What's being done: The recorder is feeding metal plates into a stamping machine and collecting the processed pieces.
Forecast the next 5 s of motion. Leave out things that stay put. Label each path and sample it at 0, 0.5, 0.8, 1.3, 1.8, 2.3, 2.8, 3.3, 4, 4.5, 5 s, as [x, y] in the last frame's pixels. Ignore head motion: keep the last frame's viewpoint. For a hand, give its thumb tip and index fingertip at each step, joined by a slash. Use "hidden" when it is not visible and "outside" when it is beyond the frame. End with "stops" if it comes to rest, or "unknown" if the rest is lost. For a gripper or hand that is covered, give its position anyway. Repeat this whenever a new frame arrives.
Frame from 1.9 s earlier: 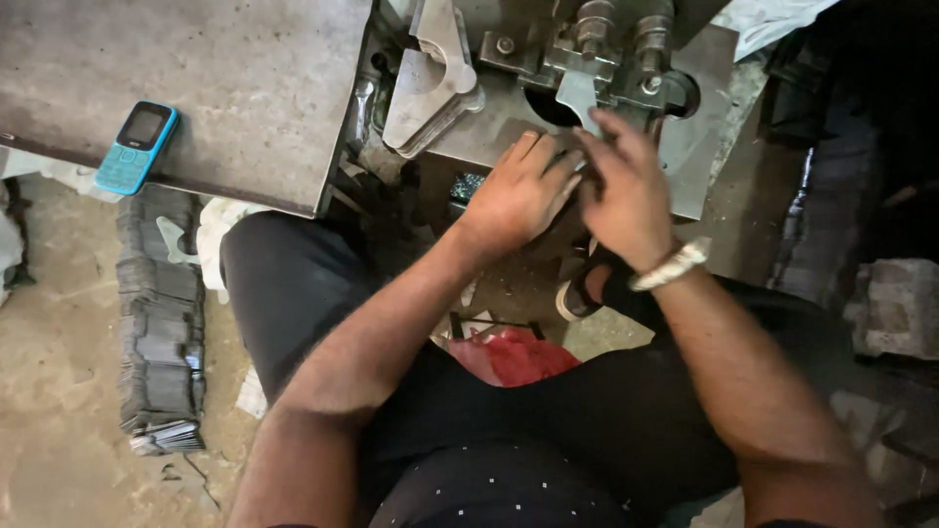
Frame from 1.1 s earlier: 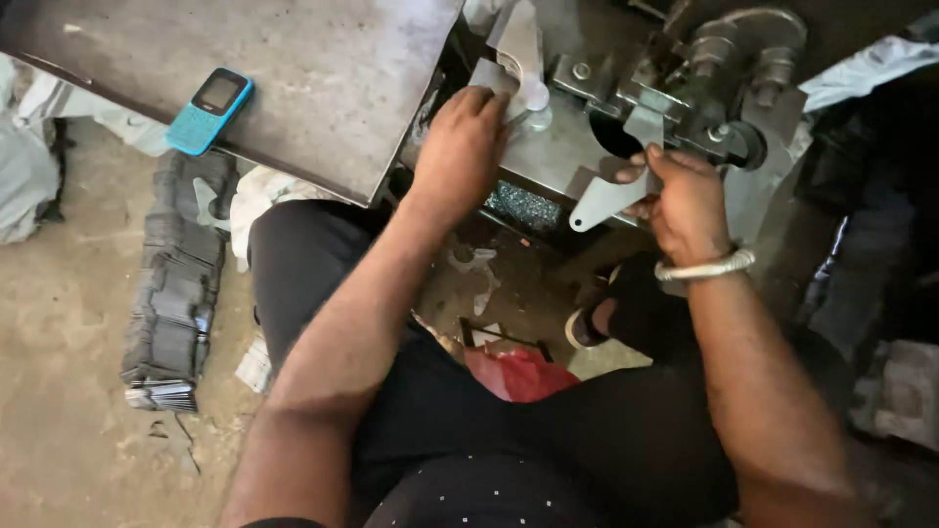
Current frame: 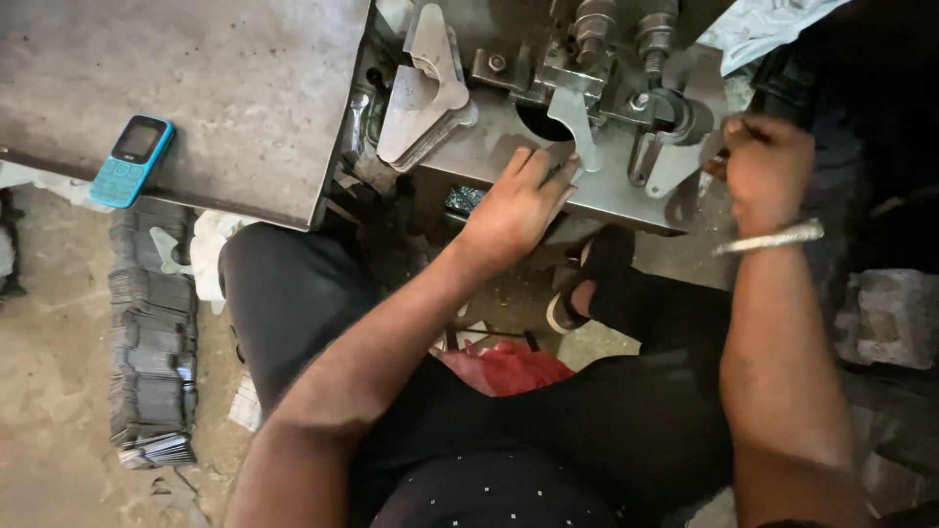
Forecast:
grey V-shaped metal plate: [580, 139] [584, 135] [575, 131] [574, 171] [569, 158] [603, 178] [699, 125] [685, 125] stops
grey V-shaped metal plate: [442, 91] [442, 91] [442, 91] [442, 91] [452, 71] [579, 152] [584, 147] [588, 151] [557, 199] [556, 161] [559, 164]
left hand: [569, 195]/[575, 159] [568, 196]/[575, 156] [562, 202]/[571, 167] [437, 126]/[422, 90] [438, 117]/[436, 83] [556, 193]/[568, 160] [567, 202]/[571, 161] [569, 205]/[573, 167] [544, 195]/[527, 141] [415, 146]/[408, 112] [455, 154]/[454, 116]
right hand: [730, 118]/[726, 119] [651, 134]/[657, 117] [576, 193]/[567, 144] [583, 154]/[567, 165] [585, 130]/[572, 140] [617, 162]/[611, 164] [716, 107]/[719, 102] [627, 167]/[711, 111] [577, 220]/[566, 203] [571, 133]/[560, 147] [574, 135]/[564, 145]

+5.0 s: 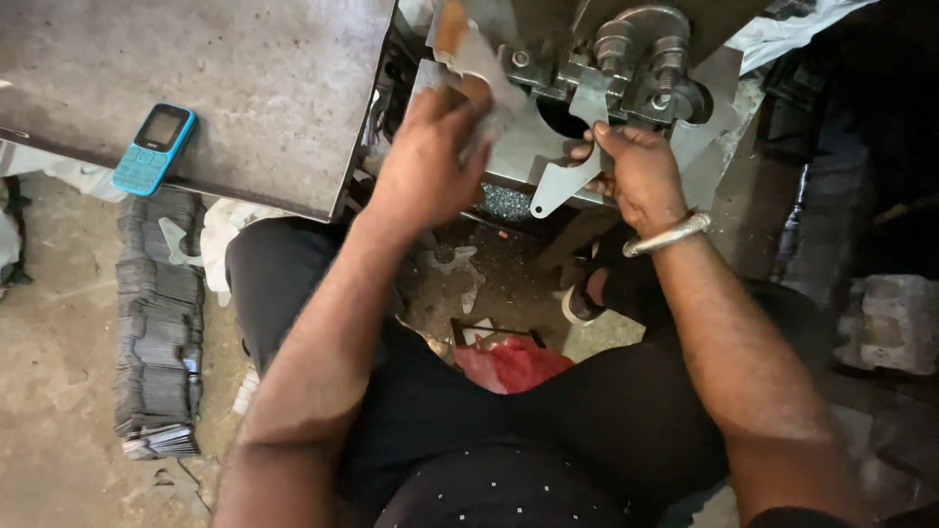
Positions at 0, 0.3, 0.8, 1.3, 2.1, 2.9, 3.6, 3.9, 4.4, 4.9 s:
grey V-shaped metal plate: [584, 154] [584, 180] [711, 121] [712, 104] [712, 104] [712, 104] hidden hidden hidden hidden
grey V-shaped metal plate: [491, 81] [589, 136] [609, 122] [610, 136] [566, 143] [576, 158] [737, 91] [723, 88] stops
rusty orange V-shaped metal plate: hidden [467, 79] [467, 79] [467, 79] [452, 67] [561, 127] [607, 122] [602, 123] [565, 167] [586, 153]
rust-speckled V-shaped metal plate: hidden hidden hidden hidden hidden [457, 75] [457, 75] [457, 75] [457, 75] [478, 85]
left hand: [485, 138]/[486, 100] [553, 191]/[567, 152] [586, 182]/[591, 141] [585, 195]/[595, 154] [445, 124]/[438, 81] [526, 181]/[532, 155] [589, 178]/[598, 149] [584, 179]/[593, 148] [543, 168]/[536, 137] [455, 143]/[460, 103]
right hand: [601, 124]/[590, 135] [607, 134]/[599, 143] [737, 81]/[738, 85] [647, 167]/[644, 129] [589, 119]/[576, 135] [601, 137]/[591, 144] [738, 93]/[743, 80] [700, 115]/[710, 98] [593, 189]/[586, 179] [598, 121]/[588, 133]

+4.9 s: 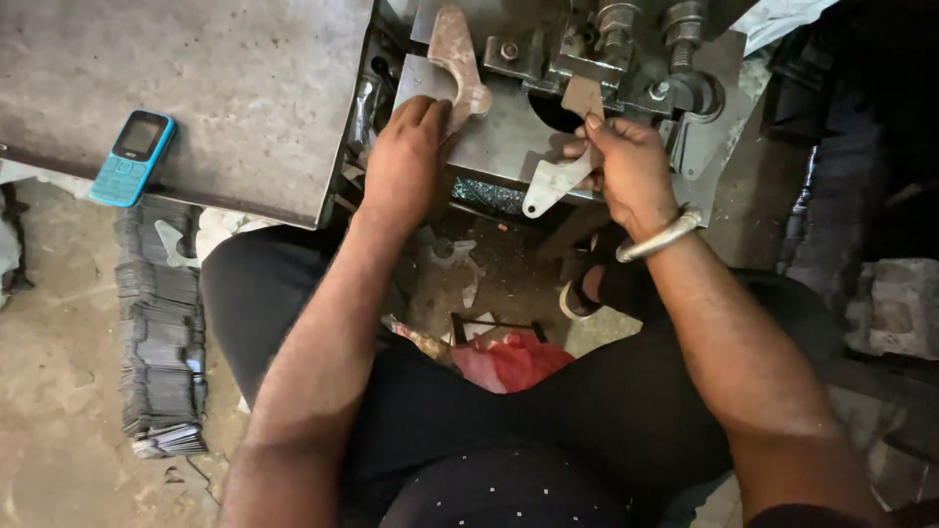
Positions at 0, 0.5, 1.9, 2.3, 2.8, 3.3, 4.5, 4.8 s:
rusty orange V-shaped metal plate: [581, 154] [579, 149] [727, 97] [721, 86] [721, 86] [721, 86] hidden hidden
rust-speckled V-shaped metal plate: [467, 85] [465, 72] [602, 129] [604, 158] [581, 142] [578, 143] [706, 95] [685, 106]
grey V-shaped metal plate: hidden hidden [477, 87] [477, 87] [464, 78] [469, 61] [599, 116] [597, 115]
left hand: [444, 147]/[448, 105] [449, 121]/[451, 87] [589, 187]/[600, 148] [600, 209]/[603, 178] [444, 126]/[433, 96] [455, 118]/[454, 81] [579, 180]/[591, 133] [575, 180]/[586, 132]
right hand: [592, 120]/[582, 132] [591, 127]/[584, 135] [680, 118]/[703, 123] [622, 214]/[624, 163] [594, 115]/[577, 127] [594, 115]/[575, 122] [718, 51]/[740, 42] [686, 77]/[719, 65]

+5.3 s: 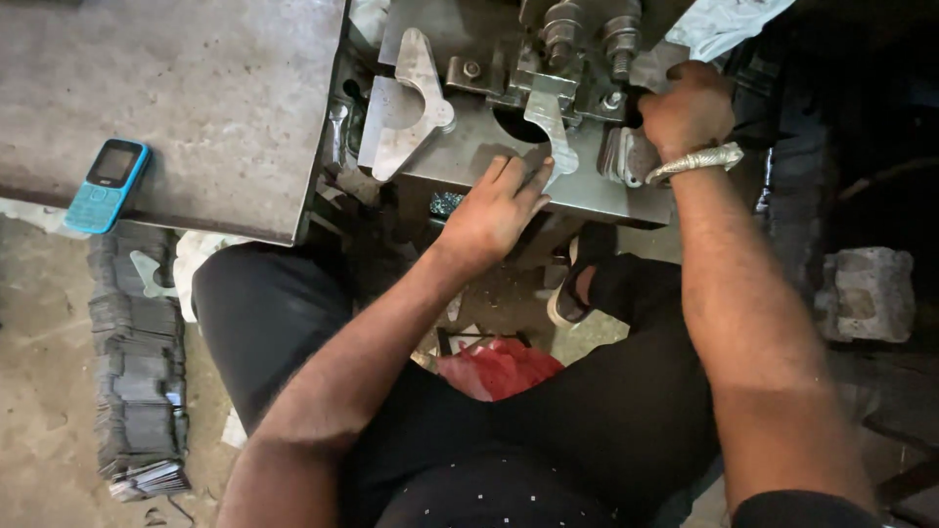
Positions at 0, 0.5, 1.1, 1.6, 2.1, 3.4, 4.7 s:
grey V-shaped metal plate: [556, 142] [555, 145] [555, 145] [556, 149] [557, 149] [554, 149] [511, 196]
left hand: [543, 205]/[547, 161] [542, 208]/[546, 162] [540, 206]/[546, 161] [541, 207]/[548, 163] [541, 209]/[548, 163] [544, 205]/[545, 164] [503, 188]/[494, 146]
right hand: [644, 95]/[673, 76] [611, 138]/[677, 90] [650, 98]/[673, 70] [596, 154]/[643, 109] [603, 156]/[635, 131] [590, 166]/[677, 96] [534, 201]/[530, 179]

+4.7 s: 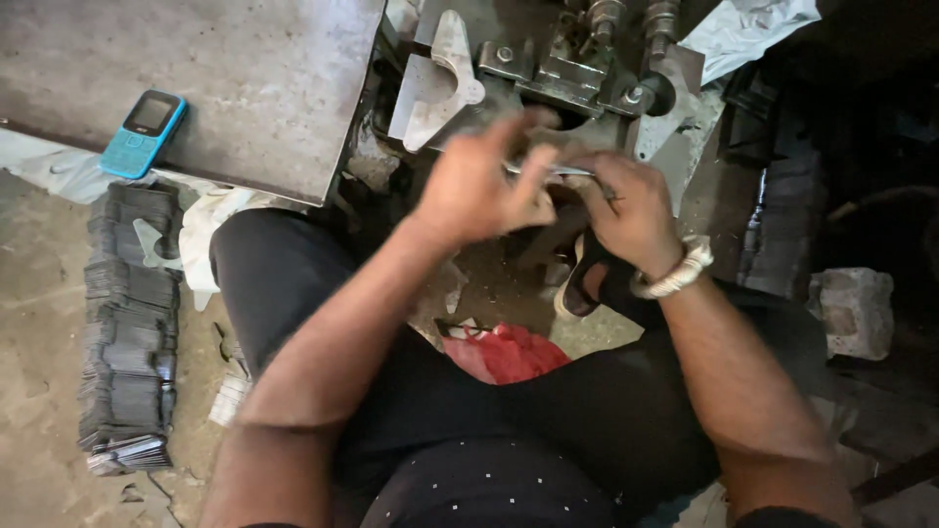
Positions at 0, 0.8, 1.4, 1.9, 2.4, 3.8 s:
grey V-shaped metal plate: [558, 167] [577, 145] [712, 165] [699, 110] [706, 99] [706, 99]
grey V-shaped metal plate: [459, 89] [473, 67] [598, 130] [596, 129] [588, 113] [611, 168]
grey V-shaped metal plate: hidden hidden [479, 76] [479, 76] [479, 76] [596, 124]
left hand: [551, 159]/[543, 118] [450, 109]/[460, 76] [583, 179]/[592, 144] [577, 183]/[589, 143] [574, 179]/[575, 153] [568, 174]/[583, 140]
right hand: [571, 178]/[569, 156] [591, 118]/[574, 124] [734, 129]/[728, 127] [715, 90]/[736, 79] [585, 171]/[583, 124] [624, 154]/[623, 156]

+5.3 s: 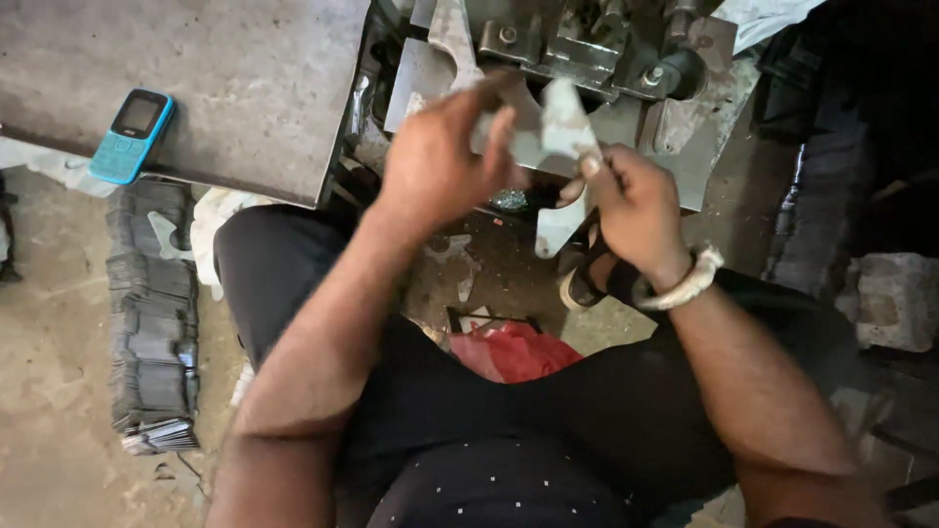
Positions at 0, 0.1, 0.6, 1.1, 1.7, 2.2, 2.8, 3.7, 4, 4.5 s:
grey V-shaped metal plate: [575, 164] [583, 152] [581, 141] [590, 166] [707, 103] [706, 91] [706, 91] [706, 91] hidden hidden
grey V-shaped metal plate: [459, 66] [459, 66] [466, 56] [581, 116] [605, 115] [593, 100] [569, 144] [581, 169] [726, 140] [713, 104]
grey V-shaped metal plate: hidden hidden hidden [457, 72] [457, 72] [457, 72] [457, 72] [587, 120] [610, 118] [598, 117]
left hand: [519, 120]/[508, 79] [454, 110]/[438, 69] [444, 109]/[449, 70] [547, 172]/[568, 133] [583, 173]/[594, 133] [578, 179]/[584, 140] [439, 123]/[422, 82] [560, 170]/[572, 136] [593, 176]/[600, 134] [581, 179]/[588, 132]
right hand: [586, 164]/[577, 171] [602, 127]/[584, 143] [594, 105]/[581, 120] [607, 135]/[604, 136] [733, 79]/[742, 67] [599, 174]/[590, 122] [579, 116]/[568, 126] [614, 128]/[607, 132] [771, 97]/[761, 100] [750, 77]/[759, 62]

